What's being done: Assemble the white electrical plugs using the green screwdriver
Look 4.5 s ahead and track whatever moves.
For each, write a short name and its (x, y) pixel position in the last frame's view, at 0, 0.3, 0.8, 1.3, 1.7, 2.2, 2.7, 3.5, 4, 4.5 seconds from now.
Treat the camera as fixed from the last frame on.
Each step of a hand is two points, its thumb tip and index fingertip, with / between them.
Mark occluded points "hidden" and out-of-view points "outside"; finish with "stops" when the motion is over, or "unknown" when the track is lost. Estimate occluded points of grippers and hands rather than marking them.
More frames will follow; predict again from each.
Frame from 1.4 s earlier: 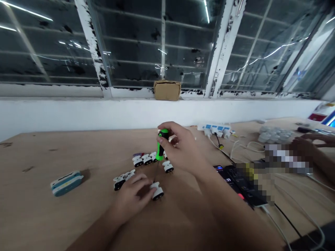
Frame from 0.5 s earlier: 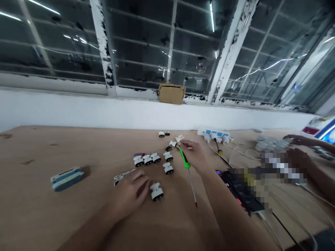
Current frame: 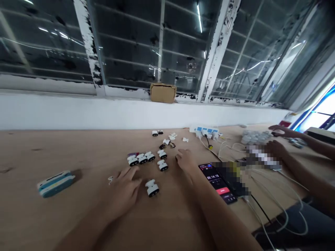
white plug body with black pin block: (152, 189) (152, 189) (152, 191) (153, 193) (151, 191) (151, 191) (145, 192) (146, 192) (143, 199) (143, 201)
white plug cover: (152, 186) (152, 186) (151, 188) (152, 190) (156, 183) (163, 186) (154, 195) stops
left hand: (136, 182)/(141, 186) (137, 184)/(144, 184) (135, 185)/(142, 185) (141, 196)/(152, 174) (133, 189)/(144, 180) (134, 189)/(144, 182) (149, 190)/(155, 186) (143, 184)/(148, 185) (143, 186)/(143, 193) (145, 187)/(144, 191)
right hand: (174, 155)/(176, 151) (160, 168)/(158, 166) (153, 197)/(143, 186) (153, 196)/(142, 184) (157, 191)/(151, 181) (166, 193)/(157, 184) (157, 201)/(155, 192) (159, 198)/(151, 188) (158, 199)/(148, 195) (158, 200)/(151, 192)

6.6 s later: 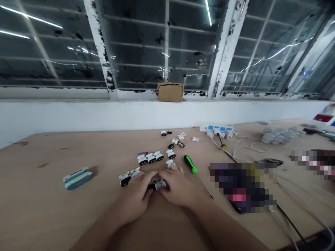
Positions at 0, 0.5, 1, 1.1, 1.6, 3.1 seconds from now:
green and black screwdriver: (195, 170) (195, 170) (195, 170) (195, 170) (195, 170) (184, 163)
white plug body with black pin block: (152, 185) (149, 180) (150, 180) (148, 178) stops
white plug cover: (161, 183) (158, 179) (157, 182) (157, 180) hidden (157, 173)
white electrical plug: (171, 164) (171, 164) (171, 164) (171, 164) (171, 164) (167, 197)
left hand: (147, 190)/(158, 175) (143, 177)/(147, 172) (138, 180)/(146, 173) (136, 181)/(146, 177) (135, 184)/(144, 181) (165, 208)/(170, 190)
right hand: (162, 190)/(156, 181) (158, 189)/(153, 182) (150, 206)/(149, 182) (150, 206)/(149, 181) (150, 199)/(148, 177) (184, 159)/(186, 141)

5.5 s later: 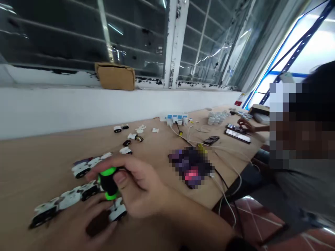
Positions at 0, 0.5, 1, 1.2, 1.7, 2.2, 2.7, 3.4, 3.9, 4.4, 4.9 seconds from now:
green and black screwdriver: (110, 190) (52, 187) (24, 194) (6, 213) (42, 208) (53, 198) (57, 203) (49, 213) (52, 210) (47, 212) (56, 202)
white electrical plug: hidden (114, 217) (113, 216) (113, 215) (113, 215) (115, 216) (115, 214) (108, 221) (107, 219) (108, 221) (109, 218)
right hand: (105, 174)/(85, 178) (93, 186)/(78, 171) (84, 193)/(70, 167) (96, 180)/(59, 169) (97, 185)/(83, 167) (96, 186)/(90, 169) (100, 188)/(87, 165) (99, 195)/(81, 176) (101, 187)/(87, 170) (91, 192)/(86, 172) (97, 192)/(92, 169)

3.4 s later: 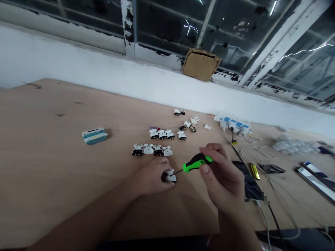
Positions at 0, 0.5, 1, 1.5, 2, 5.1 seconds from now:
right hand: (203, 168)/(201, 152) (204, 164)/(203, 149) (202, 165)/(202, 150) (200, 165)/(202, 149) (193, 167)/(200, 151) (198, 167)/(197, 146)

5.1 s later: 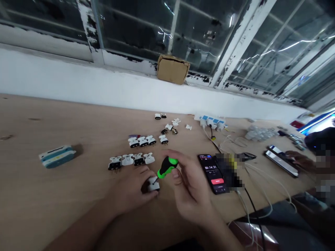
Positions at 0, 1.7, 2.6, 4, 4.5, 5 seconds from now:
green and black screwdriver: (163, 172) (185, 162) (178, 160) (160, 168) (153, 175) (158, 170)
left hand: (155, 192)/(154, 182) (157, 194)/(155, 183) (157, 197)/(155, 186) (158, 198)/(154, 188) (158, 196)/(155, 187) (156, 194)/(155, 187)
right hand: (172, 172)/(166, 152) (171, 171)/(167, 172) (183, 154)/(188, 143) (168, 168)/(176, 147) (173, 163)/(165, 155) (171, 161)/(164, 148)

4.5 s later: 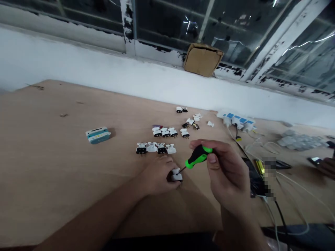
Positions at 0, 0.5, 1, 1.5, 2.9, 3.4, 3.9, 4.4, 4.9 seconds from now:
green and black screwdriver: (193, 160) (201, 156) (209, 154) (204, 156) (197, 159) (190, 161) (192, 162) (210, 153) (204, 150)
right hand: (208, 154)/(202, 144) (206, 151)/(200, 137) (212, 151)/(206, 137) (208, 152)/(200, 138) (205, 158)/(204, 144) (194, 164)/(197, 145) (194, 165)/(206, 149) (215, 144)/(230, 133) (197, 146)/(198, 140)

